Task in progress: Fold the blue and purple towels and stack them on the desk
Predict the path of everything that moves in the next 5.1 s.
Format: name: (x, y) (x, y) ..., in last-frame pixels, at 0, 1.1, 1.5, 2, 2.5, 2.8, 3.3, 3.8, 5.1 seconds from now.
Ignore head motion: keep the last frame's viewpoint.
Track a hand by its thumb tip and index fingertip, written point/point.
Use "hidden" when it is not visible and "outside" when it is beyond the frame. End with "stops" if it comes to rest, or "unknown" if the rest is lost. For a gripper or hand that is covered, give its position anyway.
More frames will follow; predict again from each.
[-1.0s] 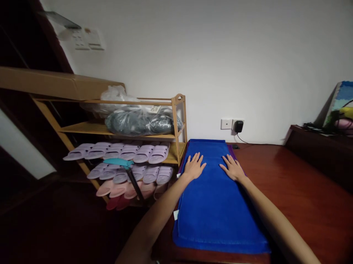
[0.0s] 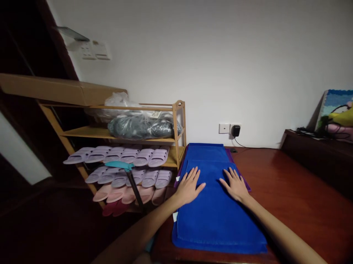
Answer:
blue towel: (215, 202) (215, 202) (215, 202) (215, 202) (218, 210) (219, 215) (219, 215) (219, 218) (222, 170)
left hand: (204, 183)/(201, 170) (202, 231)/(206, 202) (200, 183)/(196, 168) (200, 185)/(196, 170) (201, 193)/(196, 177) unknown

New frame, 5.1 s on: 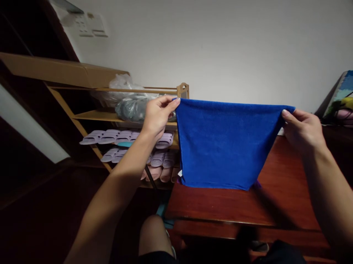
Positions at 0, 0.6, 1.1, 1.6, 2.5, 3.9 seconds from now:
blue towel: (226, 145) (220, 155) (215, 158) (214, 164) (213, 168) (216, 165)
left hand: (181, 100)/(179, 104) (190, 110)/(186, 113) (196, 123)/(195, 124) (200, 135)/(197, 131) (204, 144)/(202, 141) unknown
right hand: (282, 112)/(276, 111) (252, 116)/(256, 121) (235, 126)/(240, 131) (226, 136)/(230, 134) (222, 144)/(224, 140) (232, 163)/(233, 164)

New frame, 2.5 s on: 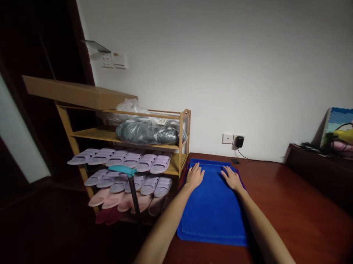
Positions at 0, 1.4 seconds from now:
right hand: (223, 172)/(225, 168) (235, 198)/(236, 198)

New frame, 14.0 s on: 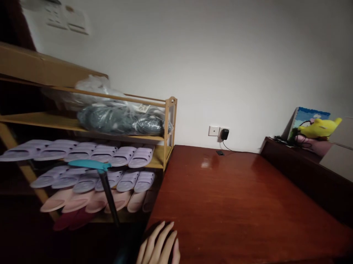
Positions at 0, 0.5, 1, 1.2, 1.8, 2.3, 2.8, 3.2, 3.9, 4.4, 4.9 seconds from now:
blue towel: hidden hidden (282, 199) (285, 200) (277, 175) (286, 180) stops
blue towel: hidden (251, 187) (261, 201) (261, 202) (257, 175) (259, 173) (255, 189) (242, 220) (242, 216) (237, 218) (237, 218)

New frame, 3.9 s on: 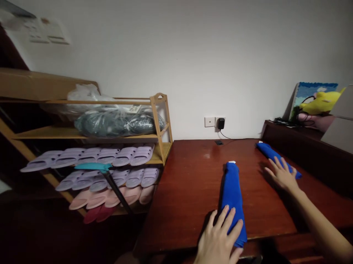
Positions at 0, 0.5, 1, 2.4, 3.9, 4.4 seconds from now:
blue towel: (233, 199) (231, 201) (230, 201) (228, 199) (218, 203) (216, 205)
left hand: (242, 250)/(243, 221) (238, 244)/(240, 224) (242, 250)/(241, 225) (245, 238)/(244, 236) (200, 223)/(206, 204) (207, 227)/(204, 203)
right hand: (266, 169)/(267, 162) (223, 170)/(227, 163) (227, 169)/(228, 163) (220, 165)/(221, 163) (215, 191)/(216, 176) (229, 183)/(225, 173)

